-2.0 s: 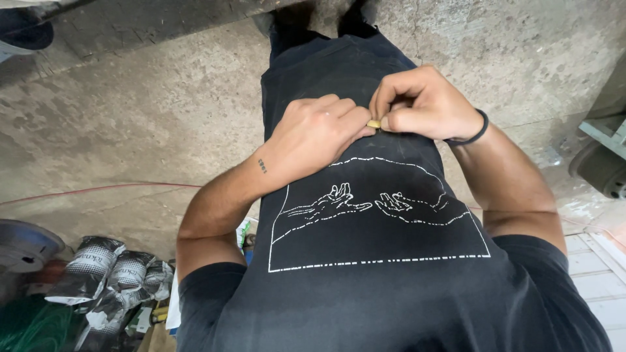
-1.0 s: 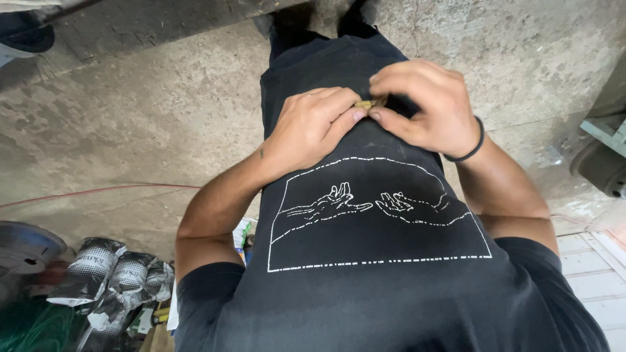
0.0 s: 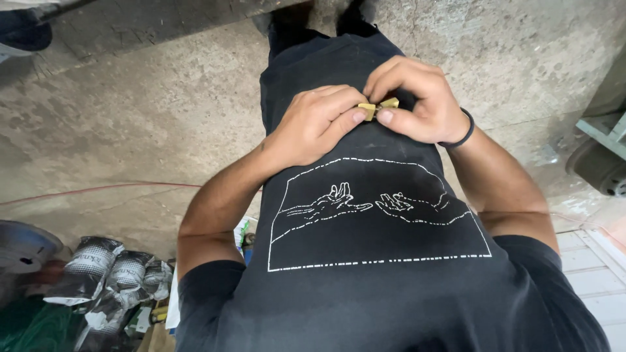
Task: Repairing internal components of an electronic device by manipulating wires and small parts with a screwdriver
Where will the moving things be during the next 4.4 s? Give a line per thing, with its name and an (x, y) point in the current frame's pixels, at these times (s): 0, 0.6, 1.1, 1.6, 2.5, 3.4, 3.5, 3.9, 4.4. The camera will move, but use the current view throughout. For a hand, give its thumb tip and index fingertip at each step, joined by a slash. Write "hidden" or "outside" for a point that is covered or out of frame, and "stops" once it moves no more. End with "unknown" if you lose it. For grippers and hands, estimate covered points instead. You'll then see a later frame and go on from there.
small brass two-block connector: (378, 108) (401, 86) (449, 68) (484, 72) (486, 69) (431, 23) (418, 5) outside outside
left hand: (363, 110)/(365, 114) (389, 97)/(377, 96) (441, 82)/(448, 71) (491, 83)/(489, 74) (487, 69)/(479, 69) (429, 28)/(432, 21) (411, 12)/(417, 3) outside outside
right hand: (377, 113)/(379, 100) (437, 27)/(410, 65) (451, 74)/(463, 43) (491, 83)/(500, 56) (477, 80)/(490, 57) (435, 38)/(453, 19) (420, 23)/(437, 6) outside outside

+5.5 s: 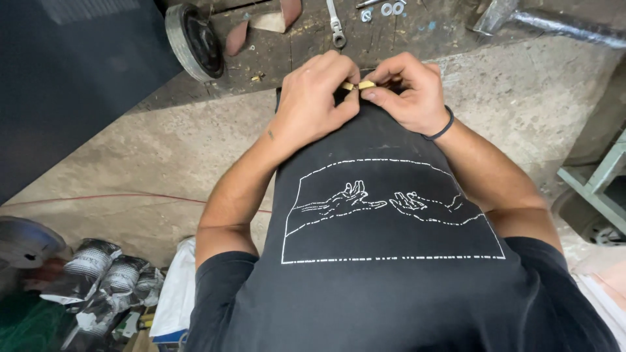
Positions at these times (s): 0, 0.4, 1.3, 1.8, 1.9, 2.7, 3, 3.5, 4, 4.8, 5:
small brass two-block connector: (357, 86) (351, 97) (350, 105) (349, 107) (349, 107) (348, 101) (351, 90) (359, 85) (350, 92) (347, 103) (350, 95)
left hand: (352, 92)/(351, 84) (344, 100)/(345, 98) (336, 101)/(339, 105) (334, 107)/(340, 110) (335, 106)/(340, 110) (309, 48)/(297, 61) (349, 95)/(341, 83) (344, 87)/(346, 87) (337, 94)/(342, 87) (314, 51)/(313, 58) (293, 45)/(294, 40)
right hand: (363, 92)/(376, 77) (357, 99)/(369, 84) (353, 107)/(359, 95) (351, 111)/(357, 99) (351, 112)/(356, 100) (355, 102)/(363, 89) (360, 93)/(371, 78) (358, 93)/(371, 77) (357, 98)/(369, 80) (354, 108)/(362, 94) (357, 99)/(368, 86)

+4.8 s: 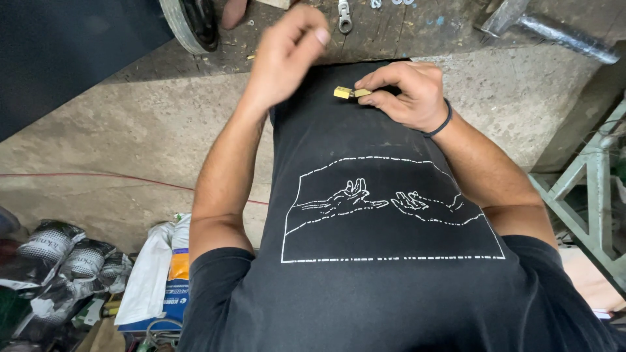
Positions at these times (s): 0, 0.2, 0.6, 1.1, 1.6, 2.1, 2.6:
small brass two-block connector: (352, 93) (356, 85) (362, 79) (362, 64) (362, 67) (380, 135) (379, 123)
left hand: (324, 33)/(321, 41) (302, 24)/(303, 19) (354, 78)/(354, 74) (342, 69)/(345, 69) (364, 82)/(349, 73) (371, 137)/(372, 128) (371, 138)/(369, 139)
right hand: (359, 98)/(369, 85) (363, 89)/(375, 77) (365, 83)/(379, 69) (368, 69)/(384, 57) (370, 75)/(376, 51) (372, 148)/(378, 125) (369, 136)/(377, 119)

